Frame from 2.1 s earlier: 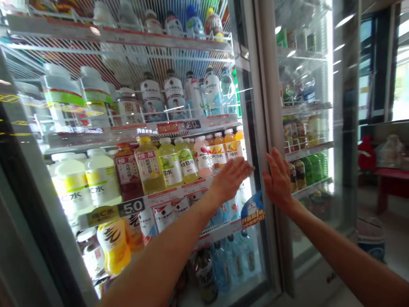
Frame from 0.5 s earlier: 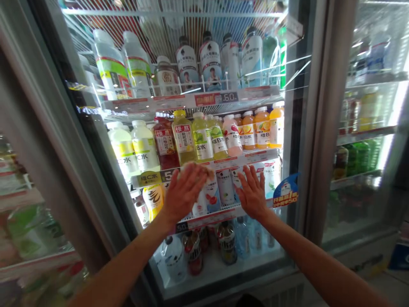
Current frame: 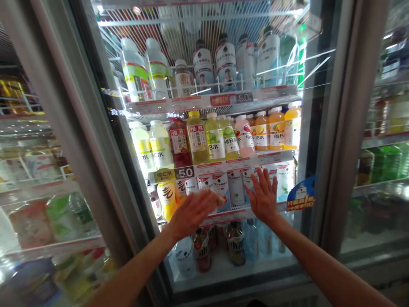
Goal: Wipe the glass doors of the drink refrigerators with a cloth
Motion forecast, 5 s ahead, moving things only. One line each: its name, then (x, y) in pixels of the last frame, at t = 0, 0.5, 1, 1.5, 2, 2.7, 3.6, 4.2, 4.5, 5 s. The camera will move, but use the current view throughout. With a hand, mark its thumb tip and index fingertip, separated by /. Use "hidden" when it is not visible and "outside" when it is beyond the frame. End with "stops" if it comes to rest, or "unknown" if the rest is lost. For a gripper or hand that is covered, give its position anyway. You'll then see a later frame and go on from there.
small beige cloth: (216, 200) (201, 195) (149, 175) (160, 166) (186, 165) (160, 120) (177, 119) (239, 98) (276, 101) (312, 119)
left hand: (200, 204)/(212, 195) (193, 203)/(201, 191) (169, 195)/(163, 182) (169, 184)/(162, 168) (178, 171)/(183, 154) (166, 140)/(157, 118) (174, 147)/(160, 121) (167, 147)/(146, 123) stops
right hand: (251, 190)/(252, 175) (224, 194)/(218, 178) (215, 194)/(205, 180) (215, 194)/(205, 181) (215, 194)/(205, 182) (215, 195)/(205, 184) (169, 144)/(168, 119) (229, 122)/(232, 99) (258, 123)/(261, 100) (282, 136)/(294, 114)

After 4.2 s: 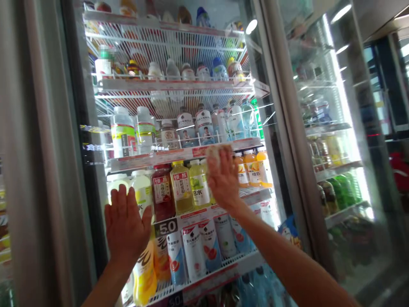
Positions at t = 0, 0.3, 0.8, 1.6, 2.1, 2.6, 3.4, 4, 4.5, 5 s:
small beige cloth: (217, 156) (246, 158) (276, 171) (218, 186) (240, 177) (275, 155) (272, 128) (212, 129) (205, 112) (216, 104)
left hand: (150, 206)/(130, 189) (149, 207)/(131, 189) (150, 207)/(131, 189) (148, 210)/(132, 191) (145, 211)/(131, 194) (163, 181)/(143, 161) (152, 155)/(129, 136) (152, 157)/(131, 139) (148, 160)/(131, 139) (146, 161)/(131, 140)
right hand: (211, 175)/(212, 157) (236, 174)/(235, 158) (257, 183)/(262, 168) (221, 205)/(214, 191) (231, 196)/(228, 181) (255, 169)/(263, 153) (247, 138)/(253, 120) (210, 142)/(205, 124) (202, 127)/(196, 112) (202, 122)/(197, 105)

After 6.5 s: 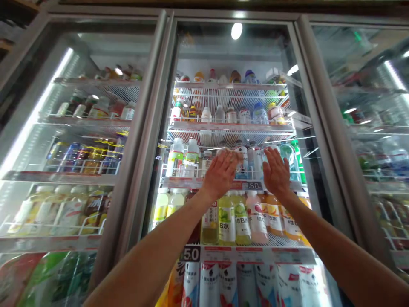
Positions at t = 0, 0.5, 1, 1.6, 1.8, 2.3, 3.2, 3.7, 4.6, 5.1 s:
small beige cloth: (233, 158) (239, 161) (229, 152) (271, 149) (317, 210) (315, 252) (234, 205) (210, 227) (203, 255) (188, 192)
left hand: (226, 166)/(228, 154) (231, 170)/(236, 160) (228, 162)/(231, 151) (274, 166)/(277, 154) (307, 213)/(323, 205) (302, 258)/(326, 252) (236, 239)/(246, 224) (206, 255)/(216, 240) (189, 255)/(202, 244) (190, 211)/(196, 195)
right hand: (263, 162)/(262, 150) (266, 165)/(264, 153) (288, 171)/(288, 157) (318, 185)/(316, 167) (329, 194)/(325, 176) (322, 224)/(317, 202) unknown

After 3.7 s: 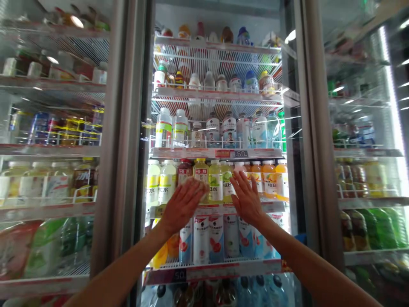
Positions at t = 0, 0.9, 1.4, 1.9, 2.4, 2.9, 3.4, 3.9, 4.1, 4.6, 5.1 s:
small beige cloth: (199, 187) (193, 207) (178, 158) (187, 137) (225, 150) (249, 144) (271, 145) (265, 143) (239, 119) (195, 114) (194, 115)
left hand: (197, 208)/(205, 196) (181, 209)/(193, 199) (180, 175)/(186, 160) (195, 160)/(198, 144) (216, 158)/(224, 145) (247, 158)/(253, 148) (268, 160)/(276, 151) (262, 150)/(269, 141) (238, 134)/(241, 124) (196, 127)/(196, 116) (201, 128)/(202, 116)
right hand: (233, 194)/(231, 178) (221, 189)/(216, 173) (232, 181)/(229, 166) (246, 173)/(245, 157) (258, 166)/(258, 149) (278, 165)/(278, 149) (295, 164)/(296, 149) (293, 158)/(295, 142) (281, 155)/(284, 138) (257, 149)/(256, 135) (259, 150)/(259, 135)

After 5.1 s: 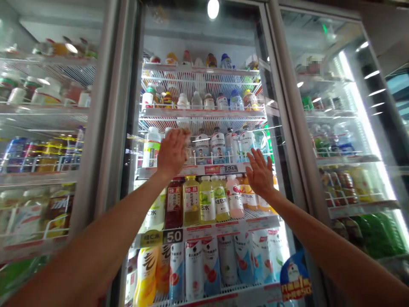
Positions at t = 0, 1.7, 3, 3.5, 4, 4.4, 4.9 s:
small beige cloth: (181, 136) (165, 208) (257, 242) (263, 244) (264, 243) (240, 236) (242, 221)
left hand: (188, 148)/(189, 135) (168, 235)/(175, 220) (156, 278)/(148, 262) (157, 278)/(149, 262) (155, 280)/(149, 262) (159, 273)/(155, 257) (176, 244)/(168, 227)
right hand: (248, 166)/(246, 152) (181, 292)/(159, 285) (240, 256)/(242, 240) (251, 257)/(250, 242) (254, 257)/(251, 241) (240, 254)/(234, 239) (240, 239)/(237, 225)

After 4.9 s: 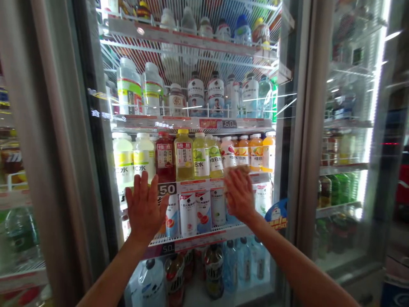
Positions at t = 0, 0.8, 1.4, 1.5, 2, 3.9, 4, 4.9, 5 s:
small beige cloth: (237, 174) (277, 150) (233, 146) (206, 162) (194, 159) hidden (222, 163) (240, 180) (214, 190)
left hand: (168, 194)/(157, 177) (166, 196)/(157, 178) (151, 177)/(132, 157) (151, 177)/(133, 157) (151, 179)/(133, 159) (153, 188)/(142, 168) (168, 197)/(159, 176) (176, 202)/(169, 185) (175, 205)/(169, 188)
right hand: (233, 190)/(233, 176) (259, 158)/(270, 141) (220, 165)/(221, 146) (207, 177)/(202, 159) (193, 176)/(186, 156) unknown

